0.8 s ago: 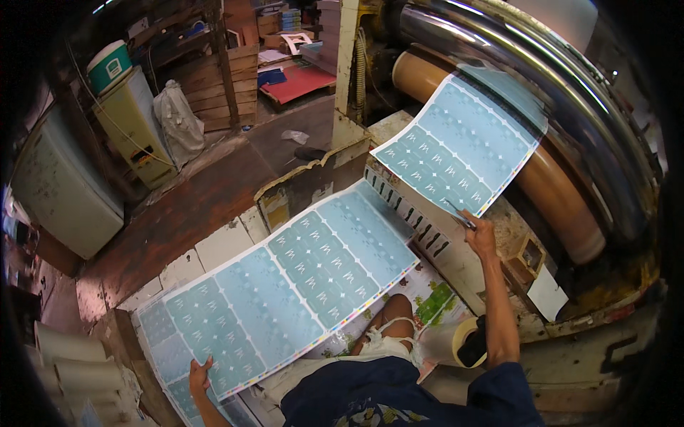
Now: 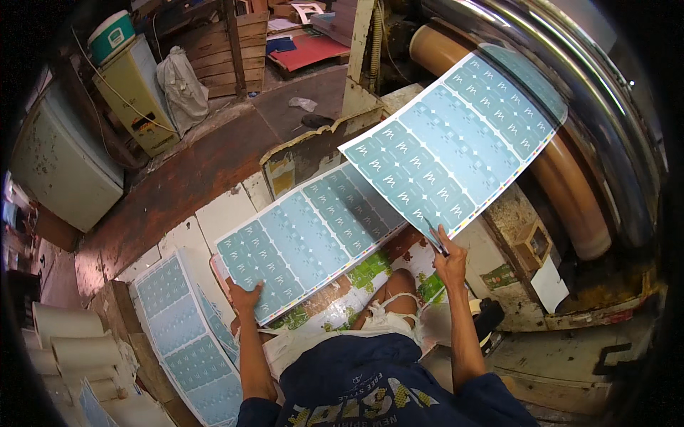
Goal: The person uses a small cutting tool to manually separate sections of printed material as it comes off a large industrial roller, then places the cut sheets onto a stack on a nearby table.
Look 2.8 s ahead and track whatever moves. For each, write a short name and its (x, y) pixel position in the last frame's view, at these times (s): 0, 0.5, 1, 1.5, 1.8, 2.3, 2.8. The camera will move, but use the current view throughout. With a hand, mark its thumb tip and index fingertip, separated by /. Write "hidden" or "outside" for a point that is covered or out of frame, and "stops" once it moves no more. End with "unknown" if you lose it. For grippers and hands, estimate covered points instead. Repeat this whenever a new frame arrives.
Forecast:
purple-handled utility knife: (437, 239) (425, 260) (395, 280) (363, 289) (473, 191) (518, 175) (506, 153)
teal and blue printed sheet: (315, 233) (316, 231) (302, 217) (302, 217) (302, 217) hidden hidden
teal and blue printed sheet: (451, 144) (447, 153) (431, 163) (416, 170) (403, 173) (393, 180) (390, 190)
left hand: (257, 287)/(232, 274) (281, 313)/(254, 285) (299, 297)/(254, 279) (346, 259)/(340, 252) (304, 265)/(297, 256) (278, 279)/(272, 267) (258, 302)/(254, 293)
right hand: (440, 252)/(434, 230) (426, 264)/(423, 247) (402, 285)/(393, 264) (384, 299)/(372, 282) (483, 209)/(476, 207) (521, 163)/(517, 162) (520, 165)/(523, 141)

